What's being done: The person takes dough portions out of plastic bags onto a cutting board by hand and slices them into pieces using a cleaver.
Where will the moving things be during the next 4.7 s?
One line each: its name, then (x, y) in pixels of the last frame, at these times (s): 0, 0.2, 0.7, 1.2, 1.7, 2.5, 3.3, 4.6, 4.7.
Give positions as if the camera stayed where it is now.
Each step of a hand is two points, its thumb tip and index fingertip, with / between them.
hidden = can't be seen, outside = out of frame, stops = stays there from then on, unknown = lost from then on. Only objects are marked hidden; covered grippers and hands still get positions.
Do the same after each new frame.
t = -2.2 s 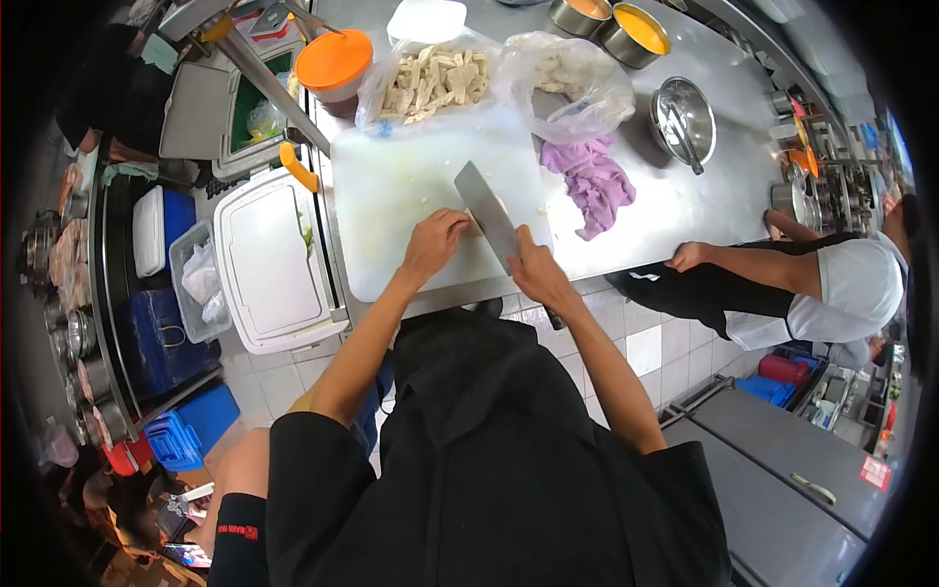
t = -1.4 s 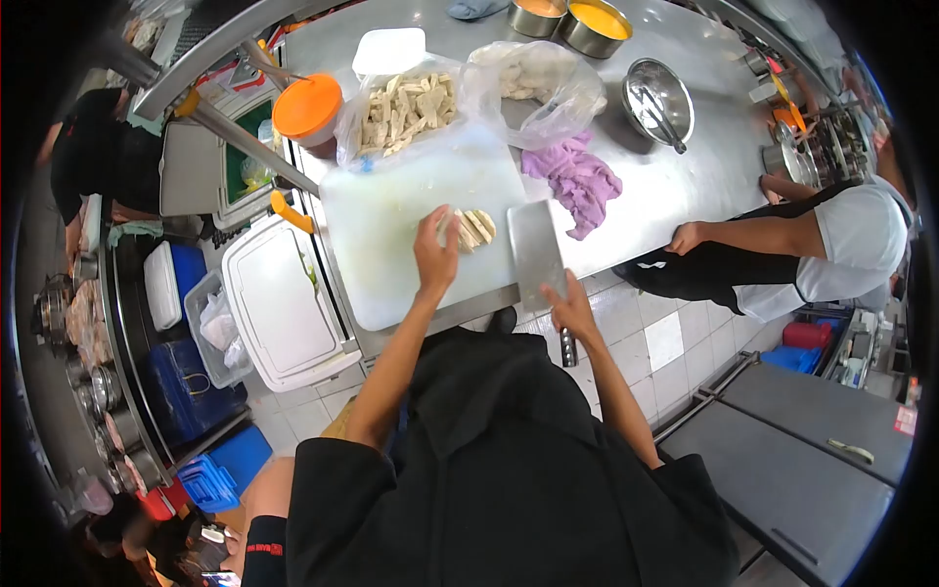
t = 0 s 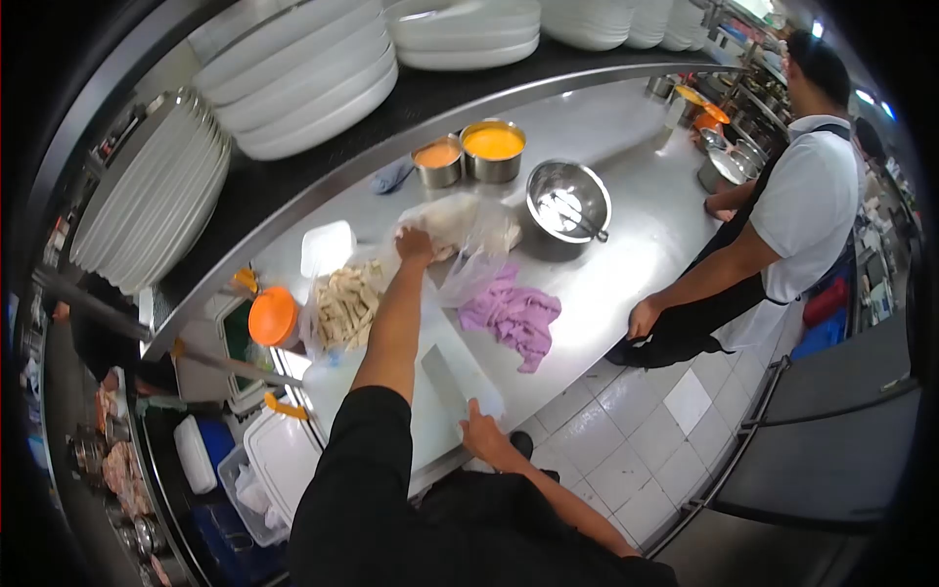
steel cleaver: (448, 386) (448, 386) (447, 381) (450, 386) (451, 386) (477, 376) stops
small clear plastic dough packet: hidden hidden (442, 263) (422, 274) (423, 278) (362, 390) (367, 402) (392, 393) (403, 375)
left hand: (429, 245)/(421, 233) (419, 233)/(418, 230) (408, 247)/(408, 248) (402, 234)/(403, 236) (394, 230)/(369, 245) (416, 394)/(396, 388) (383, 366)/(377, 366) (430, 369)/(428, 368) (389, 361)/(390, 358)
right hand: (463, 422)/(474, 409) (465, 420)/(476, 408) (459, 414)/(471, 399) (460, 414)/(472, 392) (464, 412)/(477, 392) (488, 396)/(498, 382) (504, 400)/(513, 375) (493, 401)/(502, 382) (493, 401)/(502, 383)

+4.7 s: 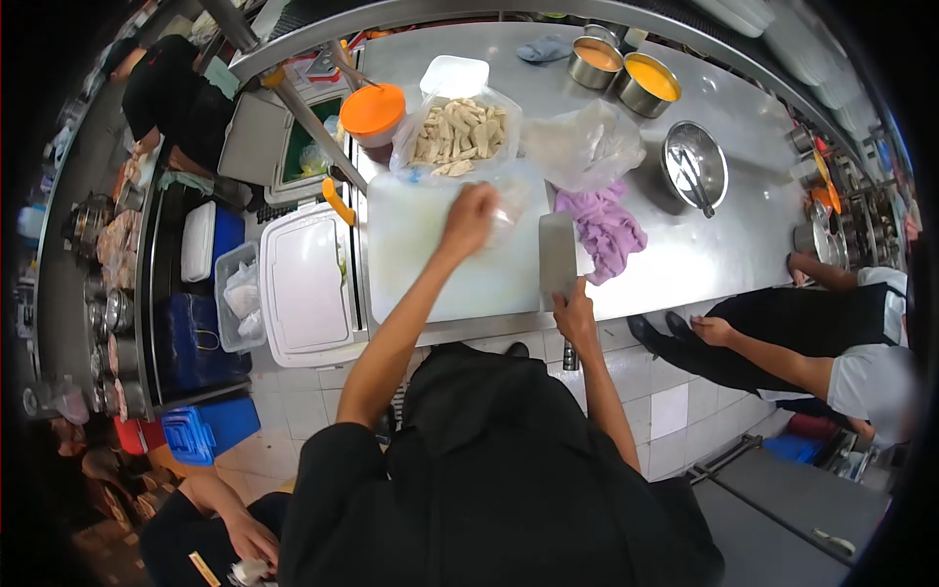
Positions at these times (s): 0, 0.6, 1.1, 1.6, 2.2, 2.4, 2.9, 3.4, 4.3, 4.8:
steel cleaver: (558, 261) (559, 261) (565, 258) (439, 241) (485, 325) (507, 310) (556, 269) (550, 250) (525, 236) (521, 244)
small clear plastic dough packet: (499, 214) (475, 235) (481, 243) (473, 242) (464, 246) (462, 242) (483, 245) (486, 219) (319, 211) (266, 193)
left hand: (492, 194)/(493, 193) (437, 209)/(428, 225) (428, 240)/(426, 250) (419, 237)/(415, 248) (409, 233)/(405, 240) (410, 209)/(402, 206) (508, 196)/(503, 196) (505, 192)/(503, 188) (261, 225)/(258, 227) (252, 186)/(252, 190)
right hand: (556, 289)/(572, 277) (556, 289)/(573, 275) (559, 294)/(574, 281) (461, 288)/(461, 265) (509, 369)/(518, 350) (522, 353)/(536, 339) (557, 304)/(572, 295) (557, 277)/(565, 266) (535, 263)/(534, 243) (526, 264)/(524, 242)

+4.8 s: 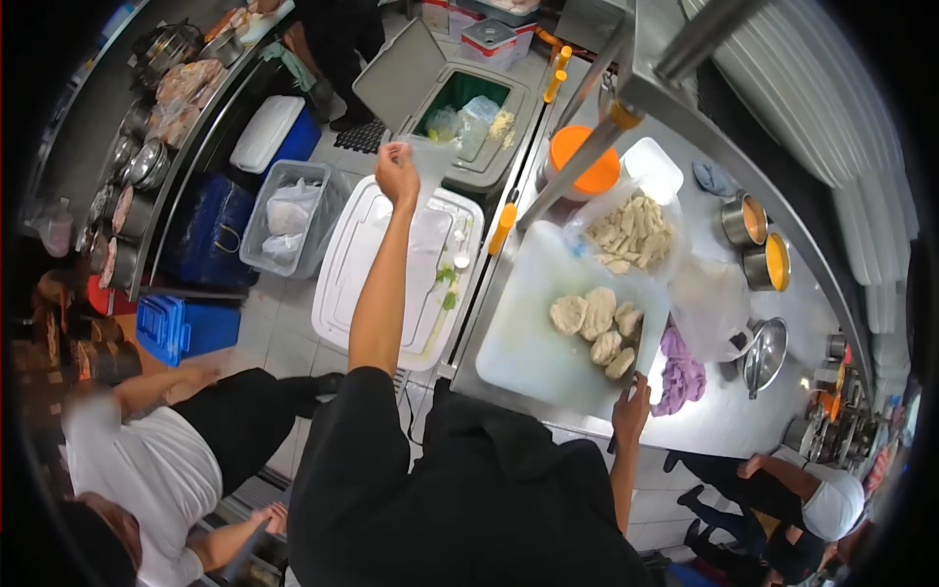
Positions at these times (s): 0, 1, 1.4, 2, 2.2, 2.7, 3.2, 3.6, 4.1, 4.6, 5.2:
steel cleaver: (634, 367) (646, 356) (657, 350) (662, 356) (661, 355) (659, 369) (654, 395) (652, 395) (650, 395) (647, 396) (635, 421)
small clear plastic dough packet: (427, 164) (398, 172) hidden hidden hidden hidden hidden hidden hidden hidden hidden
large round dough portion: (628, 318) (628, 318) (628, 318) (628, 318) (628, 318) (628, 318) (628, 318) (632, 319) (631, 316) (626, 333) (615, 387)
left hand: (405, 139)/(400, 142) (461, 293)/(454, 294) (611, 417)/(619, 416) (657, 499)/(669, 494) (661, 480)/(671, 473) (659, 385)/(661, 372) (625, 372)/(633, 358) (640, 356)/(652, 351) (648, 329)/(652, 324) (636, 346)/(646, 332) (618, 397)/(631, 378)
right hand: (628, 385)/(638, 367) (634, 376)/(643, 361) (645, 387)/(652, 369) (641, 384)/(646, 382) (641, 381)/(645, 380) (644, 402)/(657, 389) (641, 422)/(652, 418) (638, 423)/(649, 421) (638, 420)/(647, 421) (636, 423)/(645, 423) (628, 444)/(625, 438)

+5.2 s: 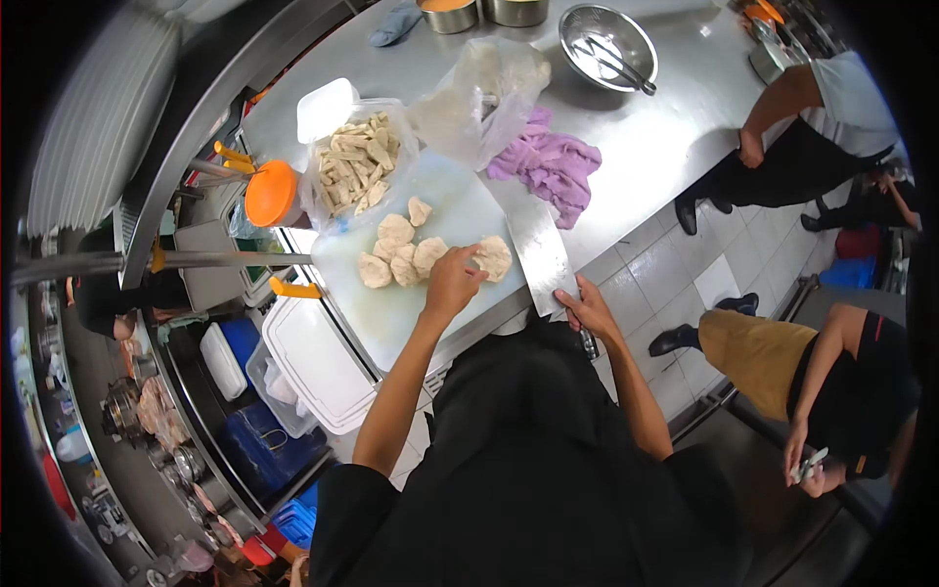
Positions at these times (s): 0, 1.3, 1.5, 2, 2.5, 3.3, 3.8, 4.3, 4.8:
steel cleaver: (541, 261) (521, 238) (516, 239) (504, 246) (470, 242) (515, 247) (502, 237) (504, 238) (501, 265)
left hand: (485, 271)/(477, 244) (491, 271)/(484, 249) (491, 271)/(482, 250) (488, 271)/(479, 251) (478, 281)/(465, 259) (497, 279)/(475, 234) (481, 279)/(482, 239) (484, 265)/(475, 245) (474, 263)/(477, 246)
right hand: (556, 287)/(556, 281) (547, 260)/(543, 244) (534, 265)/(530, 247) (516, 277)/(524, 250) (491, 299)/(493, 280) (534, 289)/(545, 275) (530, 277)/(536, 261) (537, 284)/(538, 272) (544, 315)/(540, 293)

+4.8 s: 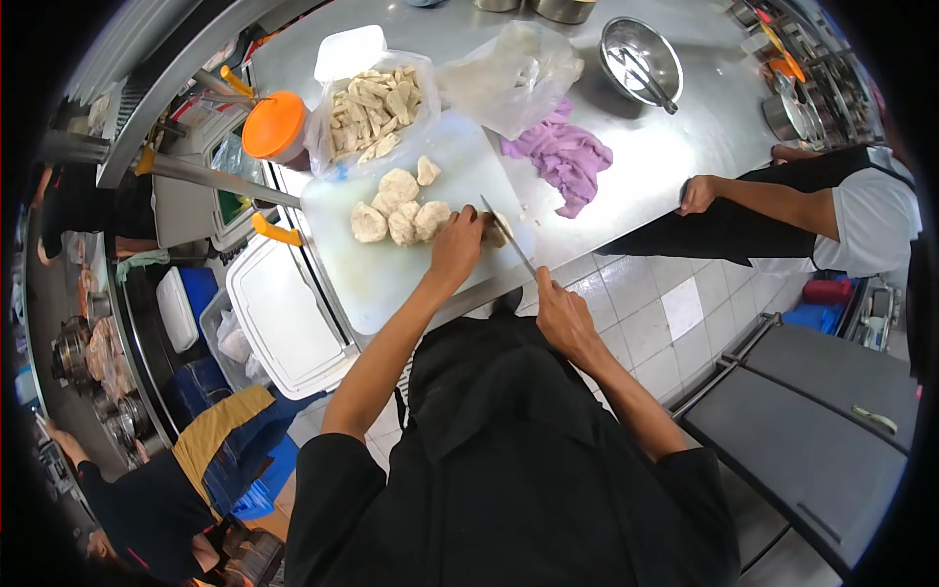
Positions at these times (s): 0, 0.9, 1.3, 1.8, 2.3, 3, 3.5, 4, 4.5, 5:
steel cleaver: (509, 238) (493, 220) (485, 223) (481, 228) (522, 241) (564, 248) (539, 256) (490, 240) (528, 222) (541, 247)
large round dough portion: (494, 229) (492, 224) (491, 224) (492, 222) (481, 216) (503, 220) (500, 218) (473, 186) hidden hidden
left hand: (478, 232)/(484, 217) (469, 227)/(474, 225) (465, 229)/(472, 224) (464, 232)/(468, 225) (458, 209)/(487, 220) (514, 217)/(504, 197) (515, 223)/(498, 192) (496, 181)/(473, 148) (291, 134)/(259, 121) (444, 168)/(428, 152)
right hand: (545, 295)/(544, 273) (525, 271)/(528, 252) (516, 272)/(519, 254) (509, 276)/(513, 260) (532, 277)/(538, 256) (562, 279)/(570, 272) (540, 289)/(549, 277) (484, 258)/(498, 238) (535, 258)/(546, 243) (548, 281)/(557, 270)

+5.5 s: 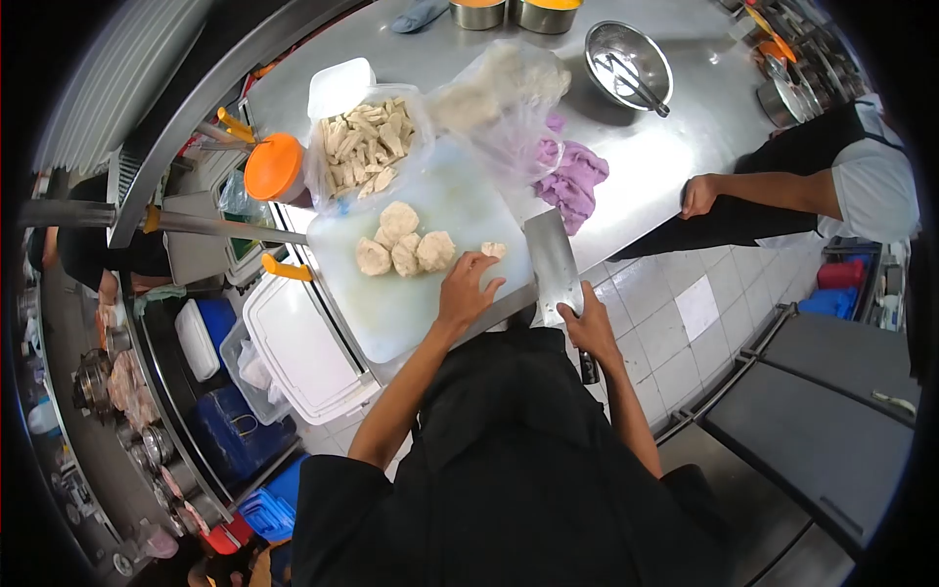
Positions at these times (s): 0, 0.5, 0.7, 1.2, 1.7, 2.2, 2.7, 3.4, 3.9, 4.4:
steel cleaver: (555, 267) (535, 265) (512, 271) (504, 261) (497, 258) (555, 258) (572, 265) (547, 270) (546, 277) (565, 271)
small dough chunk: (493, 251) (492, 262) (494, 263) (494, 263) (491, 263) (493, 255) (473, 219) hidden hidden hidden
round dough portion: (436, 251) (436, 251) (436, 251) (436, 251) (436, 251) (436, 251) (451, 256) (472, 262) (488, 267) (489, 248)
left hand: (496, 271)/(492, 254) (488, 264)/(481, 257) (487, 261)/(488, 257) (483, 259)/(485, 257) (482, 261)/(483, 258) (477, 258)/(471, 244) (479, 208)/(467, 197) (476, 269)/(465, 247) (496, 277)/(478, 253) (496, 285)/(487, 266)
right hand: (560, 302)/(572, 290) (552, 311)/(560, 294) (536, 320)/(540, 305) (529, 306)/(533, 295) (523, 303)/(526, 289) (562, 296)/(571, 282) (575, 302)/(584, 294) (554, 303)/(561, 291) (555, 306)/(561, 293) (569, 300)/(574, 291)

